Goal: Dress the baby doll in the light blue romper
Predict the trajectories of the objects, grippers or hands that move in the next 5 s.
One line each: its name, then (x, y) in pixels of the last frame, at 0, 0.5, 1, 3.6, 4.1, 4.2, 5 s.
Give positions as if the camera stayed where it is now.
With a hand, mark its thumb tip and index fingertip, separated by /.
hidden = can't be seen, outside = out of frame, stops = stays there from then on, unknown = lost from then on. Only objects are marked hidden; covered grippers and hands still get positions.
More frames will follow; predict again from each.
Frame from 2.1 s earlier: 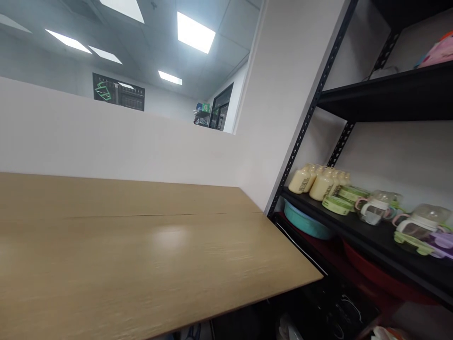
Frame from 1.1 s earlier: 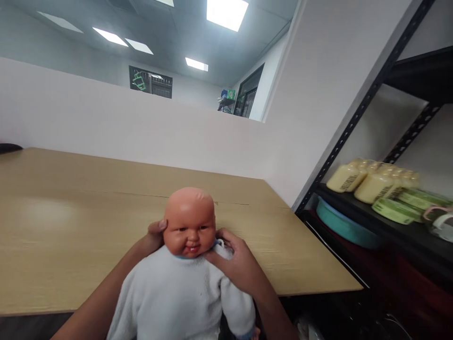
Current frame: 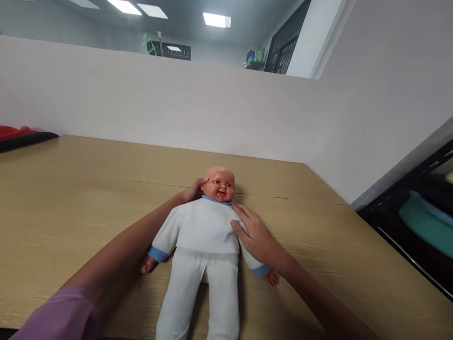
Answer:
baby doll in white clothes: (207, 243) (214, 219) (215, 210) (211, 220) stops
left hand: (208, 180)/(223, 190) (212, 167)/(223, 172) (218, 163)/(226, 172) outside unknown
right hand: (232, 223)/(230, 206) (244, 225)/(245, 203) (246, 225)/(244, 203) outside outside/(270, 321) outside (255, 275)/(250, 272)

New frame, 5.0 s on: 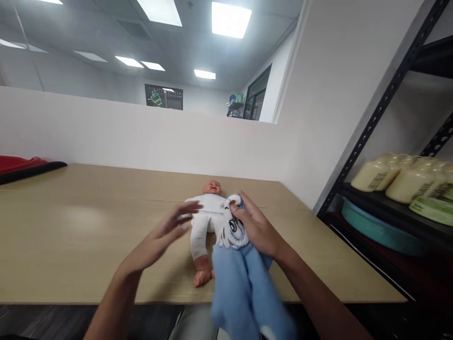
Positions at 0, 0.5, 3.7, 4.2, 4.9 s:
light blue romper: (242, 279) (242, 249) (202, 271) (205, 263) (211, 268)
right hand: (230, 204)/(230, 209) (248, 227)/(243, 221) (215, 278)/(210, 254) (214, 256)/(211, 237) (217, 256)/(207, 243)

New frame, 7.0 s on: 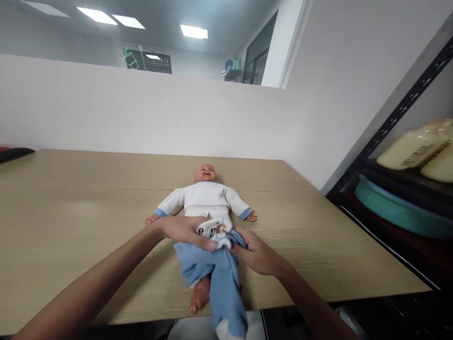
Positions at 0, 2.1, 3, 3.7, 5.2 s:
light blue romper: (214, 264) (230, 271) (226, 253) (217, 233) (205, 210)
left hand: (217, 252)/(218, 245) (238, 252)/(241, 257) (223, 246)/(223, 232) (204, 220)/(217, 216) (190, 190)/(188, 195)
right hand: (223, 244)/(217, 242) (246, 276)/(247, 264) (242, 242)/(244, 235) (233, 235)/(235, 223) (217, 185)/(219, 188)

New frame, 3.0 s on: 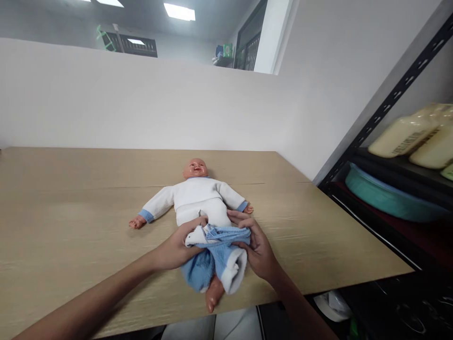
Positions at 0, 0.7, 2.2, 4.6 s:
light blue romper: (216, 253) (207, 232) (195, 208) (197, 215)
left hand: (213, 246)/(214, 230) (193, 219)/(207, 214) (177, 187)/(176, 192) (165, 198)/(179, 190)
right hand: (233, 241)/(236, 234) (223, 234)/(226, 220) (207, 180)/(210, 183) (220, 194)/(217, 193)

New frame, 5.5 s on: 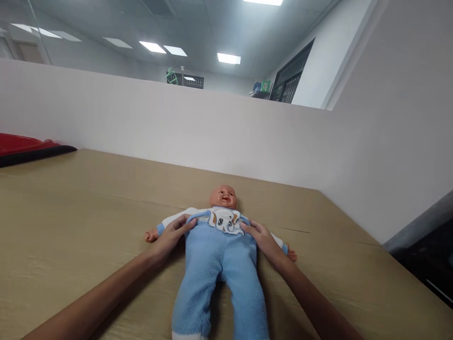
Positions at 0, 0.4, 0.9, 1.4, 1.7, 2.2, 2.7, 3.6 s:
left hand: (198, 222)/(201, 222) (197, 228)/(196, 227) (196, 235)/(197, 233) (185, 218)/(184, 220) (191, 207)/(190, 213) (194, 217)/(182, 224) (181, 247)/(178, 233) (166, 235)/(165, 223)
right hand: (240, 224)/(238, 225) (220, 200)/(217, 200) (180, 226)/(179, 221) (199, 224)/(187, 221) (197, 213)/(194, 222) (192, 219)/(192, 213) (187, 214)/(188, 212) (217, 224)/(225, 229)

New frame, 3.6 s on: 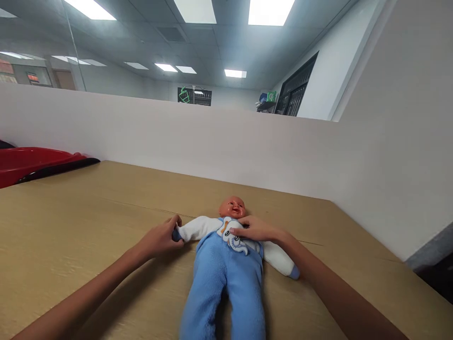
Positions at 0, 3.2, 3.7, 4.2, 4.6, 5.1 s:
light blue romper: (229, 270) (225, 277) (227, 277) (232, 280) (230, 278) (239, 276)
left hand: (181, 241)/(180, 231) (247, 224)/(250, 224) (244, 223)/(249, 223) (246, 228)/(243, 221) (209, 253)/(207, 256) (212, 240)/(214, 245)

